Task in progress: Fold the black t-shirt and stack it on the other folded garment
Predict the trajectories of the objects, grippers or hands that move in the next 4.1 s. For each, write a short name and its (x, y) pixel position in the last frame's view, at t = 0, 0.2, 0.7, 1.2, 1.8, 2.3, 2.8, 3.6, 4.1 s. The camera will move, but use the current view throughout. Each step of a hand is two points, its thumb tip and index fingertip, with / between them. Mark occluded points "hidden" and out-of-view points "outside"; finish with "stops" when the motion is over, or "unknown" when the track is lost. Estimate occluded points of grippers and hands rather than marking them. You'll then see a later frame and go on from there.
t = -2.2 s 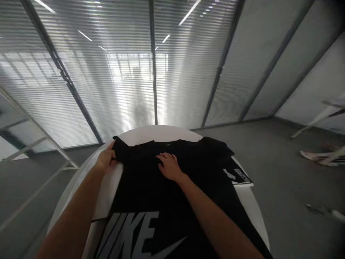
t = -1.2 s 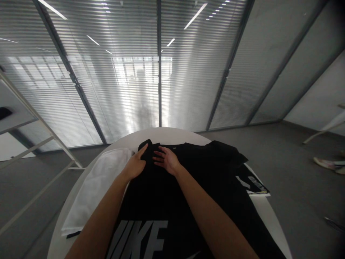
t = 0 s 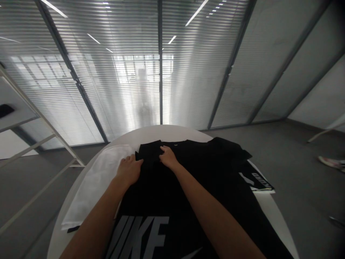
left hand: (137, 166)/(143, 161) (137, 167)/(141, 163) (150, 172)/(151, 161) (157, 171)/(155, 161) (158, 172)/(155, 161) unknown
right hand: (160, 156)/(158, 146) (159, 158)/(155, 152) (159, 157)/(157, 154) (160, 158)/(156, 154) (217, 140)/(219, 135) (234, 147)/(238, 149) unknown

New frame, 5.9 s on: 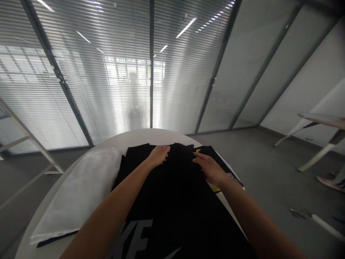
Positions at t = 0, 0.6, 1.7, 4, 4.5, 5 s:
black Nike t-shirt: (170, 201) (166, 204) (142, 216) (147, 258) (148, 253) (148, 249)
left hand: (169, 147)/(169, 152) (172, 149)/(175, 149) (138, 178)/(135, 176) unknown
right hand: (192, 160)/(188, 155) (184, 189)/(181, 169) outside/(143, 254) outside unknown

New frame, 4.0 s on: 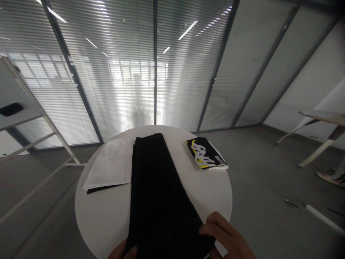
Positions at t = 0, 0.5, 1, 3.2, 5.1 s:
black Nike t-shirt: (156, 194) (157, 193) (157, 192) (154, 174) (157, 184)

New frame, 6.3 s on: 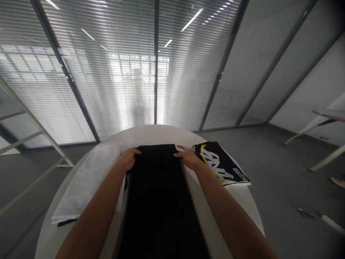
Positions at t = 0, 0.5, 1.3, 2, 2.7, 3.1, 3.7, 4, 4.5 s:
black Nike t-shirt: (159, 201) (160, 202) (161, 198) (166, 193) (167, 198) (167, 199) (168, 198) (165, 196) (165, 197)
left hand: (141, 153)/(143, 149) (144, 159)/(142, 143) (143, 158)/(145, 146) (142, 153)/(141, 150) (143, 156)/(144, 162) (159, 163)/(155, 155) (144, 159)/(144, 154) (144, 156)/(146, 152) (144, 160)/(146, 159)
right hand: (175, 156)/(175, 145) (177, 159)/(177, 148) (180, 156)/(176, 148) (183, 152)/(180, 147) (182, 157)/(176, 159) (163, 161)/(164, 152) (176, 156)/(178, 152) (176, 156)/(176, 153) (176, 155)/(179, 157)

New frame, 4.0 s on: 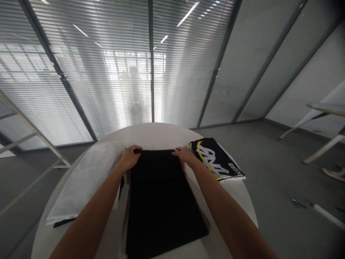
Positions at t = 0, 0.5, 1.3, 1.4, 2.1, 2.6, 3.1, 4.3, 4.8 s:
black Nike t-shirt: (162, 193) (161, 194) (156, 173) (155, 167) (160, 179) (161, 180) (162, 181) (182, 161) (218, 157)
left hand: (140, 154)/(143, 150) (140, 158)/(142, 158) (138, 144)/(135, 143) (136, 145)/(133, 143) (144, 163)/(146, 167) (156, 163)/(152, 155) (155, 165)/(151, 162) (143, 162)/(143, 158) (143, 162)/(143, 158)
right hand: (172, 153)/(173, 150) (172, 152)/(176, 154) (175, 137)/(176, 137) (176, 136)/(176, 136) (182, 158)/(180, 158) (161, 161)/(162, 154) (168, 164)/(168, 160) (191, 147)/(187, 146) (238, 160)/(241, 163)

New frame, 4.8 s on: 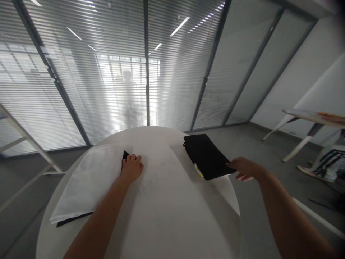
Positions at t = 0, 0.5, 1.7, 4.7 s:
white t-shirt: (91, 181) (91, 181) (89, 173) (152, 205)
left hand: (141, 163)/(141, 160) (140, 171)/(142, 167) (92, 142)/(92, 143) (120, 197)/(129, 203)

